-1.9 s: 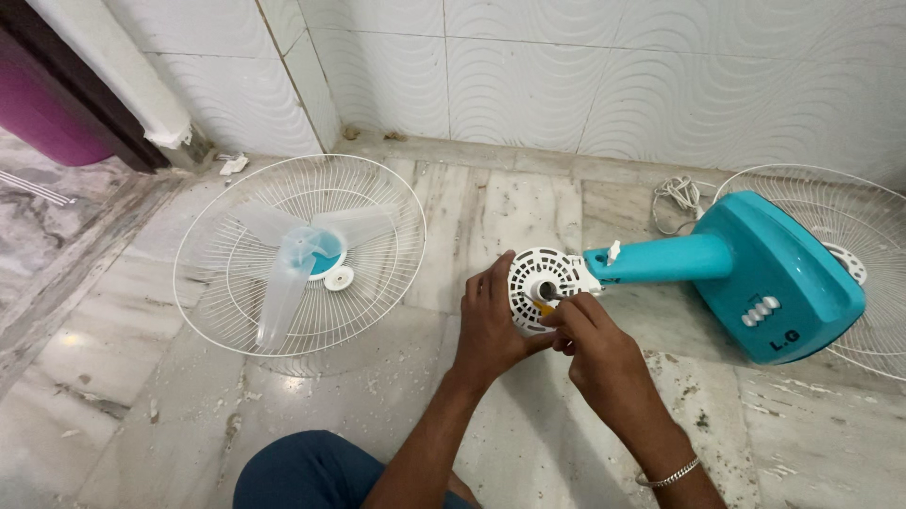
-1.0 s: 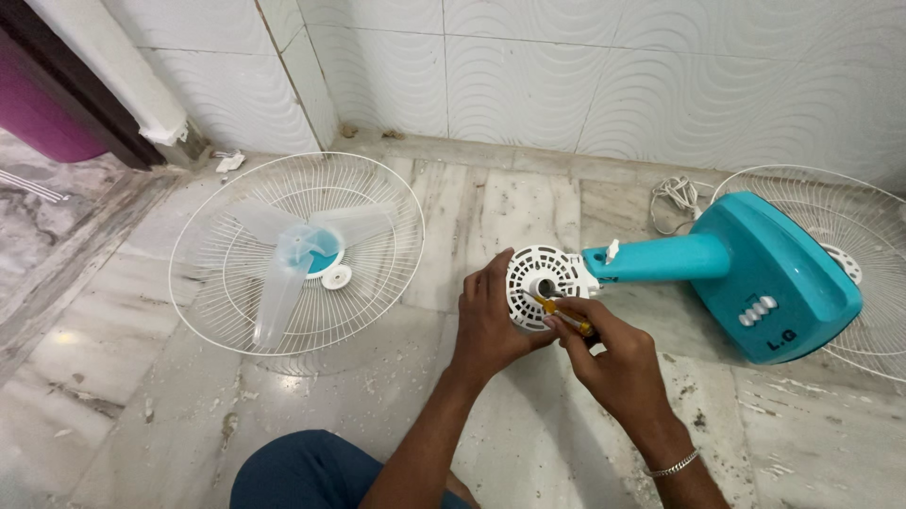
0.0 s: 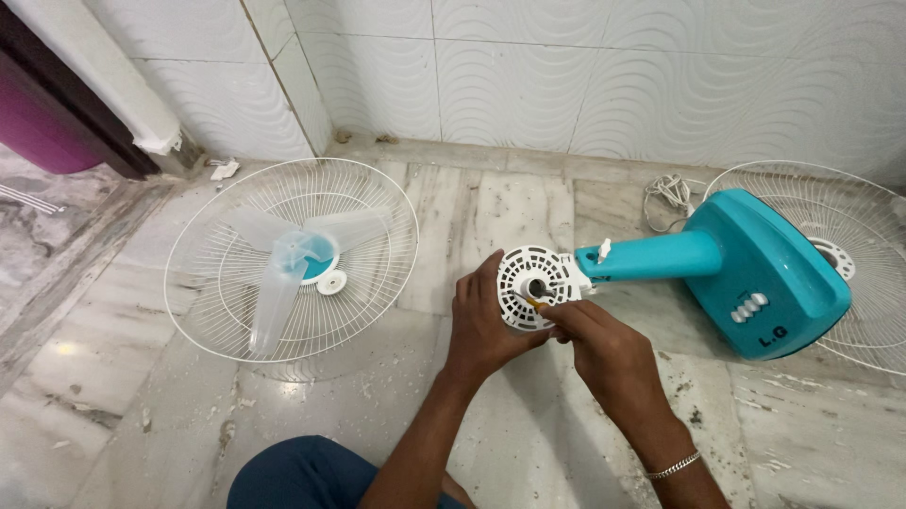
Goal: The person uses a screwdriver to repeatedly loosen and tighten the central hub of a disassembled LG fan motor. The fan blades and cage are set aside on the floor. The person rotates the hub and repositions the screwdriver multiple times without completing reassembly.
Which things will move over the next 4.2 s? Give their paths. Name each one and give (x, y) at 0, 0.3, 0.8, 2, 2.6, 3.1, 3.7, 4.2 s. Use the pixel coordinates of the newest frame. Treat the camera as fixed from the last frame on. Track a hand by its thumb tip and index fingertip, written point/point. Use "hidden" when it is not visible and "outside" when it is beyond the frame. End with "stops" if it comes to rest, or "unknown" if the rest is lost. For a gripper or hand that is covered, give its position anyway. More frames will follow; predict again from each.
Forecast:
yellow-handled screwdriver: (539, 305) (538, 304) (547, 305) (560, 312) (539, 303) (534, 301) (547, 305) (558, 308)
right hand: (572, 331)/(546, 310) (588, 341)/(546, 314) (590, 334)/(548, 308) (554, 321)/(562, 306) (567, 326)/(549, 304) (568, 334)/(538, 312) (548, 312)/(531, 308) (609, 326)/(569, 316)

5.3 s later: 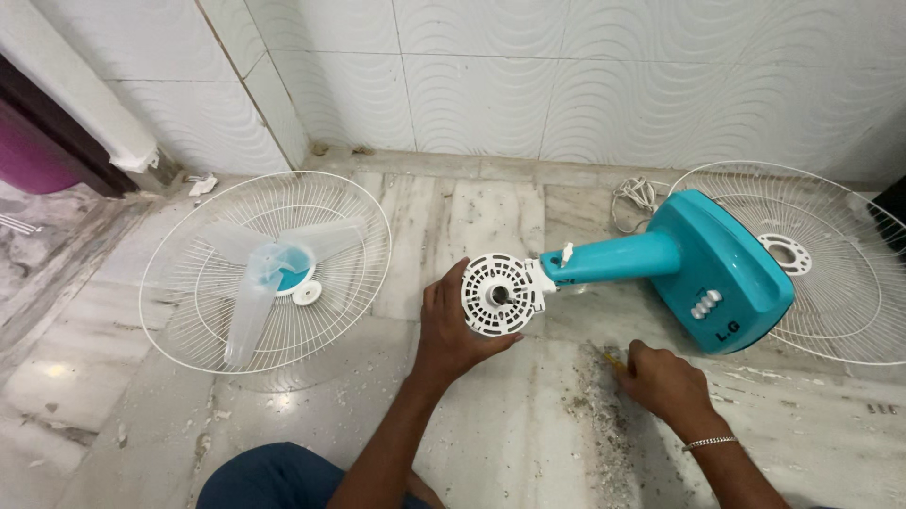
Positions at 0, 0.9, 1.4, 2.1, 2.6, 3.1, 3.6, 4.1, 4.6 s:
yellow-handled screwdriver: (613, 362) (626, 380) stops
teal fan body with white motor head: (636, 257) (627, 258) (622, 255) stops
right hand: (620, 374)/(639, 375) (609, 332)/(622, 320) (516, 309)/(516, 287) (479, 306)/(485, 296) (479, 304)/(487, 299) (477, 301)/(487, 295) (479, 307)/(487, 301) (483, 306)/(491, 299) (483, 307)/(487, 289)

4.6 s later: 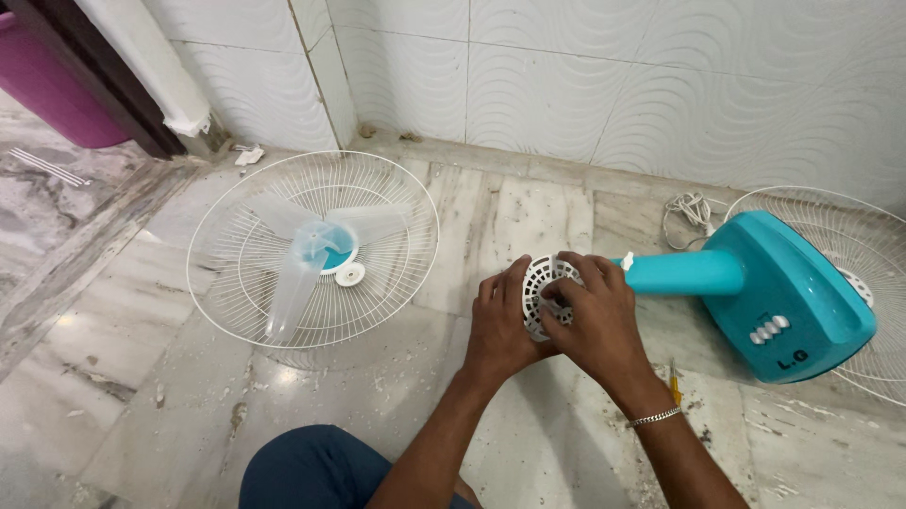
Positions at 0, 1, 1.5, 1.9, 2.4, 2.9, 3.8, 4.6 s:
teal fan body with white motor head: (697, 274) (701, 272) (706, 271) (714, 273) (718, 272) stops
small metal screw: hidden (607, 299) (788, 365) (823, 362) outside outside hidden hidden
right hand: (545, 311)/(551, 293) (618, 312)/(626, 305) (800, 371)/(807, 363) (841, 376)/(847, 375) outside outside outside outside

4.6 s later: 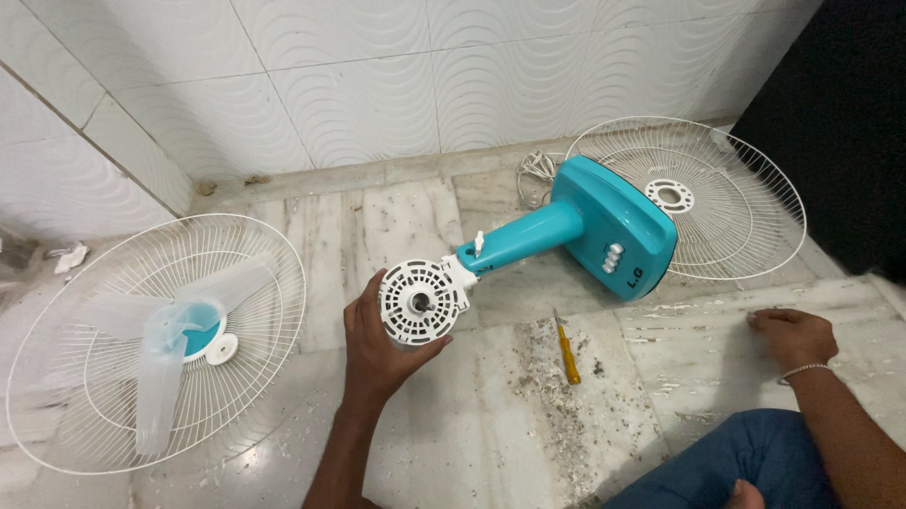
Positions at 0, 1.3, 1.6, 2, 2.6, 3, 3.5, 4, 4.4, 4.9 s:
teal fan body with white motor head: (544, 229) (538, 232) (540, 228) (539, 233) (539, 234) (542, 233) (553, 248) stops
left hand: (448, 344)/(381, 273) (446, 342)/(377, 274) (452, 351)/(378, 276) (449, 358)/(375, 274) (441, 334)/(375, 270) (437, 347)/(380, 271) (433, 351)/(378, 268) (441, 369)/(377, 270) (440, 362)/(374, 268) (439, 354)/(377, 268)
right hand: (750, 320)/(761, 321) (694, 254)/(699, 250) (598, 271)/(598, 260) (568, 342)/(568, 328) (572, 345)/(583, 333) (628, 276)/(694, 235) (641, 302)/(692, 277) (621, 298)/(692, 233) (452, 342)/(467, 259) (453, 331)/(448, 266)

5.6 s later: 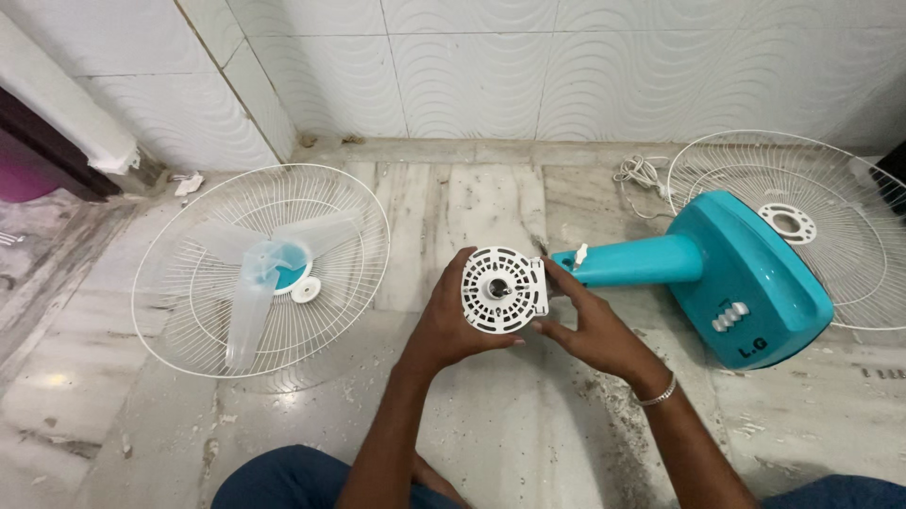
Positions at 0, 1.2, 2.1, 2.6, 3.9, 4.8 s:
yellow-handled screwdriver: (646, 368) (646, 368) (616, 303) (605, 311) (581, 307) (594, 311)
left hand: (518, 345)/(472, 247) (520, 355)/(469, 246) (525, 336)/(471, 249) (529, 323)/(471, 244) (525, 324)/(475, 249) (530, 308)/(486, 251)
right hand: (532, 326)/(544, 259) (645, 311)/(646, 310) (628, 326)/(618, 300) (593, 318)/(593, 302) (574, 316)/(575, 301) (594, 314)/(588, 305)

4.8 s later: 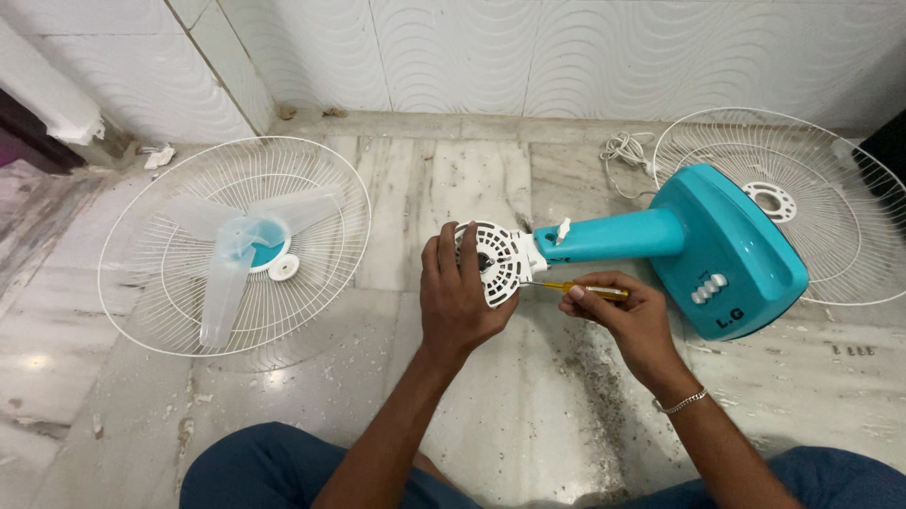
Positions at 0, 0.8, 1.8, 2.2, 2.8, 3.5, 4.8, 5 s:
yellow-handled screwdriver: (580, 288) (621, 280) (588, 294) (589, 289) (604, 276) (495, 317) (469, 295) (489, 311)
left hand: (515, 285)/(471, 226) (509, 284)/(479, 232) (508, 319)/(466, 220) (483, 319)/(456, 223) (473, 317)/(444, 217) (463, 323)/(460, 223) (459, 315)/(461, 224) (463, 310)/(459, 225)
right hand: (581, 292)/(575, 282) (622, 279)/(624, 280) (581, 305)/(588, 287) (578, 305)/(587, 281) (595, 285)/(606, 264) (494, 330)/(496, 304) (474, 306)/(479, 297) (490, 327)/(496, 308)

